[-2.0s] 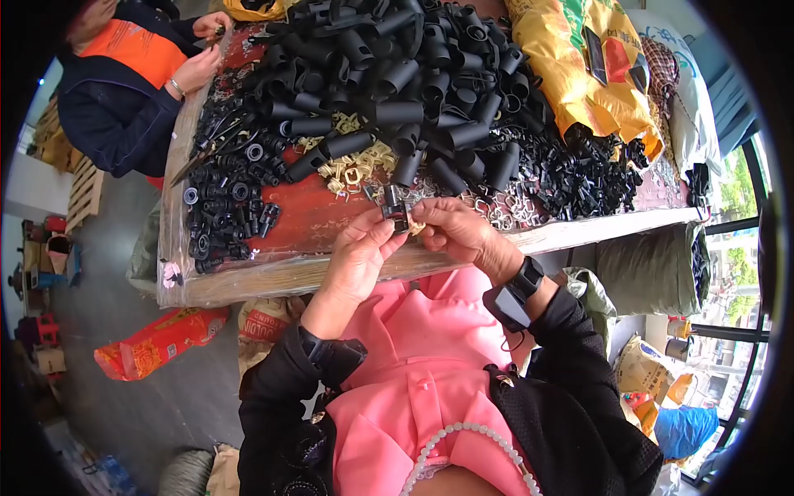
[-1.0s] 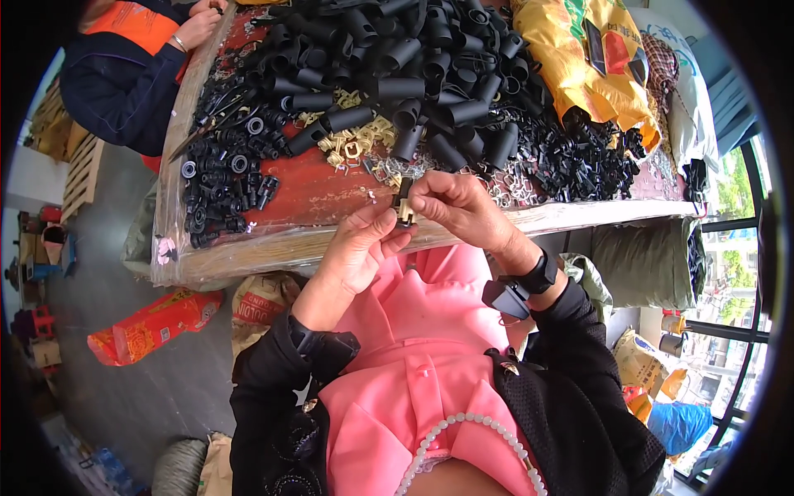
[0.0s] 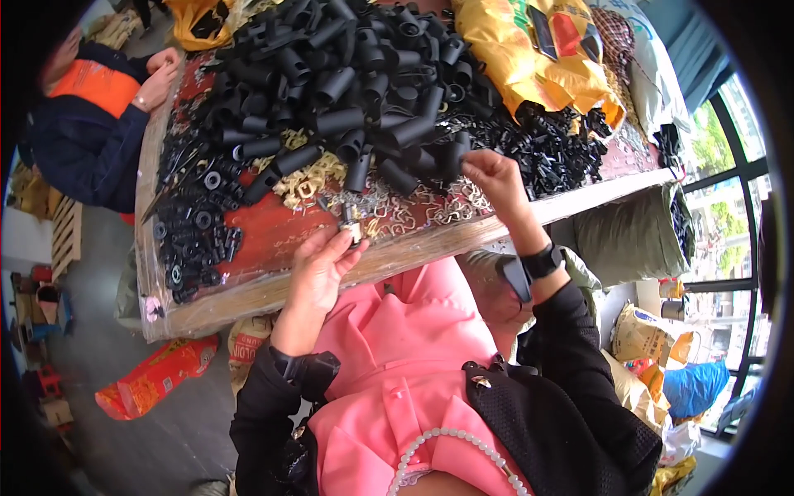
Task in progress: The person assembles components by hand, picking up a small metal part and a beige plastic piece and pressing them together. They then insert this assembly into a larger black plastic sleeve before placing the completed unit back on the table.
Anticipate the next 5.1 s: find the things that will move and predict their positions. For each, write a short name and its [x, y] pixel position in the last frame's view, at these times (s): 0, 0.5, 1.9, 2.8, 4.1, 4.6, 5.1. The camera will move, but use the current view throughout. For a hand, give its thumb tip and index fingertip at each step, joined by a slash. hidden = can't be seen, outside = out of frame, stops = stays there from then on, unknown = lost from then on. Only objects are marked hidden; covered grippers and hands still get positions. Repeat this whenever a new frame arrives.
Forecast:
black plastic core with stem: [349, 226] [366, 233] [356, 232] [359, 256] hidden hidden hidden
black plastic sleeve: [398, 176] [398, 176] [401, 230] [386, 257] [415, 276] [404, 303] hidden
left hand: [344, 235]/[350, 229] [351, 243]/[360, 235] [339, 237]/[348, 225] [375, 252]/[374, 236] [407, 266]/[400, 226] [394, 249]/[401, 214] [246, 236]/[230, 221]
right hand: [463, 169]/[461, 159] [369, 257]/[373, 232] [405, 195]/[390, 203] [387, 221]/[380, 228] [422, 302]/[398, 257] [401, 341]/[384, 282] [573, 286]/[584, 273]

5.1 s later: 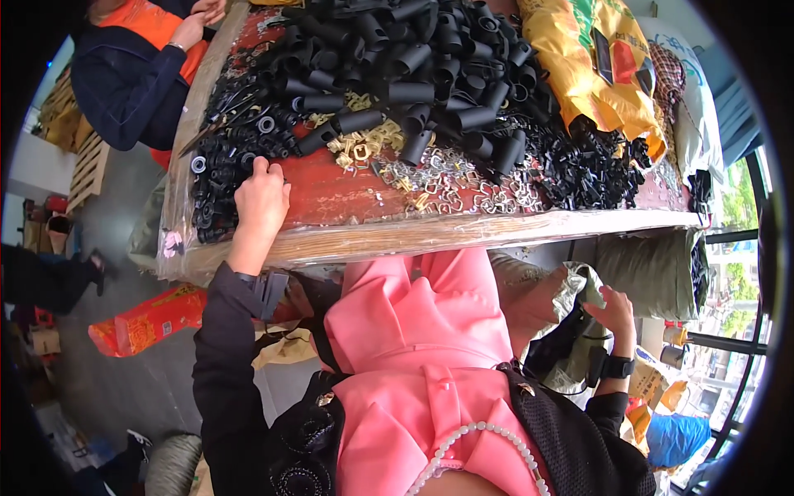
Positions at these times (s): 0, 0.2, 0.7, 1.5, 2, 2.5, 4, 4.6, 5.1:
black plastic core with stem: hidden hidden [375, 208] [420, 212] [423, 204] [439, 215] [438, 223] [439, 233] [424, 218]
left hand: [287, 188]/[275, 170] [283, 187]/[275, 174] [359, 199]/[382, 201] [403, 216]/[417, 212] [413, 210]/[420, 205] [420, 220]/[434, 208] [422, 230]/[436, 222] [425, 239]/[438, 231] [410, 219]/[423, 219]
right hand: [591, 301]/[604, 291] [577, 262]/[581, 253] [461, 194]/[460, 191] [458, 201]/[458, 194] [451, 195]/[453, 189] [448, 212]/[444, 218] [450, 243]/[450, 232] [444, 252]/[443, 243] [498, 196]/[501, 193]

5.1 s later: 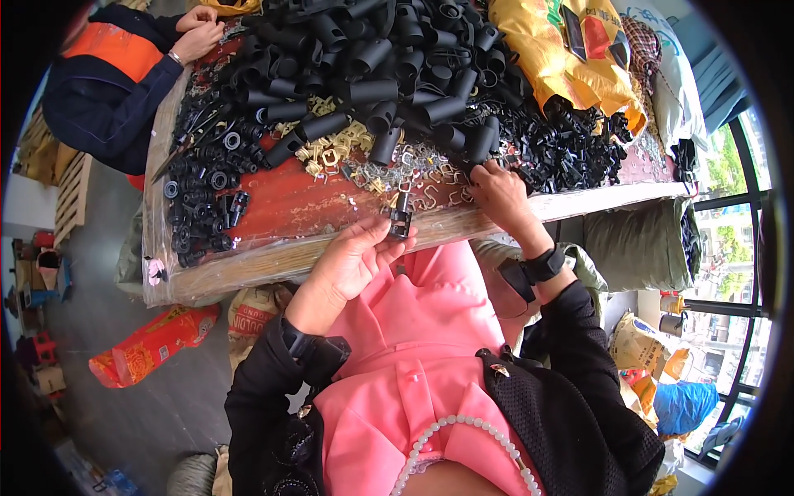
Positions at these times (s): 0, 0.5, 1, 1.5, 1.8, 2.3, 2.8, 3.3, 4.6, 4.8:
black plastic core with stem: [399, 218] [400, 211] [400, 204] [392, 207] [394, 212] [400, 216] [405, 219] [402, 214] [344, 212] [338, 206]
small metal clip: hidden [453, 173] [414, 197] [412, 207] [416, 208] [418, 218] [421, 216] [417, 223] hidden hidden
left hand: [385, 222]/[399, 219] [385, 219]/[391, 217] [382, 216]/[391, 205] [382, 220]/[389, 206] [381, 222]/[389, 211] [386, 226]/[399, 212] [388, 227]/[405, 217] [384, 223]/[400, 217] [339, 223]/[348, 216] [331, 218]/[337, 210]
right hand: [476, 186]/[479, 183] [460, 176]/[454, 170] [422, 205]/[417, 191] [421, 206]/[423, 216] [428, 207]/[430, 216] [428, 218]/[424, 224] [427, 213]/[425, 217] [427, 222]/[427, 222] [436, 208]/[439, 199] [408, 206]/[406, 198]

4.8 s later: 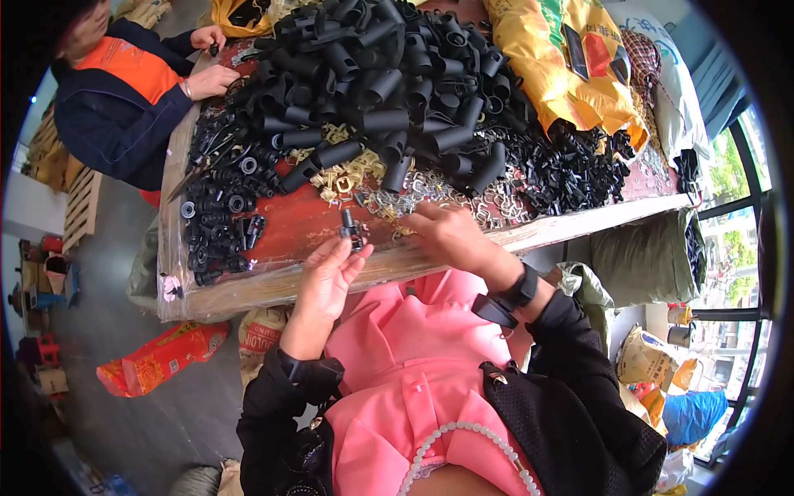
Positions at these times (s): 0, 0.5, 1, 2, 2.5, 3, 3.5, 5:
black plastic core with stem: [351, 232] [389, 231] [393, 234] [372, 240] [331, 235] [385, 229] [415, 248] [386, 247]
beige plastic clip: hidden [411, 243] [411, 235] [372, 245] [333, 239] [387, 236] hidden hidden
black plastic sleeve: [392, 146] [392, 146] [392, 146] [392, 146] [392, 146] [392, 146] [392, 146] [414, 244]
left hand: [344, 243]/[350, 235] [374, 242]/[384, 232] [383, 245]/[387, 230] [361, 247]/[372, 241] [325, 243]/[331, 235] [373, 242]/[380, 230] [399, 250]/[414, 253] [386, 248]/[389, 232]
right hand: [417, 231]/[415, 223] [412, 226]/[410, 247] [418, 231]/[414, 233] [398, 238]/[404, 230] [364, 205]/[363, 194] [393, 241]/[393, 223] [410, 276]/[415, 247] [417, 229]/[408, 223]

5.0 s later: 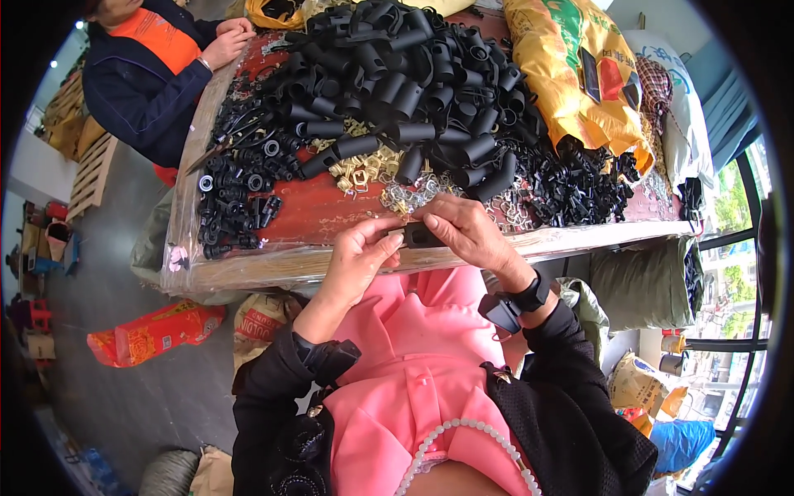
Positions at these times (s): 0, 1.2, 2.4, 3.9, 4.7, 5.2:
black plastic sleeve: [426, 234] [419, 245] [443, 255] hidden hidden hidden
black plastic core with stem: hidden hidden hidden hidden [316, 227] [388, 238]
left hand: [398, 237]/[401, 224] [412, 258]/[400, 212] [420, 263]/[399, 201] [275, 220]/[265, 203] [328, 226]/[323, 216] [394, 224]/[392, 225]
right hand: [429, 221]/[421, 216] [434, 240]/[417, 216] [449, 290]/[414, 210] [576, 326]/[581, 320] [438, 210]/[442, 204] [446, 208]/[446, 213]

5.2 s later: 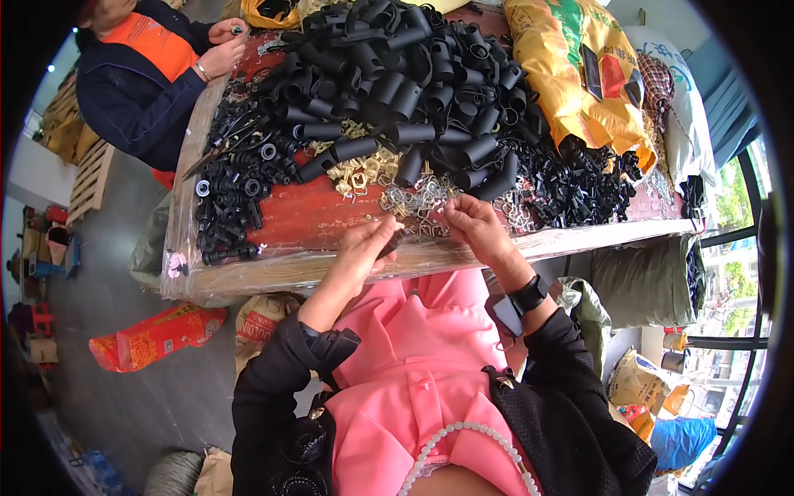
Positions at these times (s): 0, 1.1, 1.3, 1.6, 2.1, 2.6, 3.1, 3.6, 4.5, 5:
black plastic core with stem: [388, 242] [426, 243] [430, 247] [425, 248] [422, 253] [406, 238] [406, 234] [413, 226] [418, 236] [422, 240]
small metal clip: hidden hidden hidden hidden hidden hidden [480, 197] [426, 232] [432, 247] hidden
left hand: [394, 228]/[392, 229] [414, 248]/[428, 242] [420, 255]/[431, 245] [414, 256]/[425, 244] [407, 259]/[419, 246] [392, 246]/[404, 240] [391, 241]/[404, 236] [398, 240]/[406, 227] [401, 247]/[416, 234] [406, 250]/[418, 239]
right hand: [447, 211]/[447, 215] [434, 254]/[434, 247] [436, 260]/[437, 255] [431, 262]/[431, 255] [438, 284]/[433, 267] [483, 225]/[486, 215] [479, 201]/[483, 201] [432, 228]/[434, 228] [435, 237]/[431, 242] [435, 242]/[442, 242]

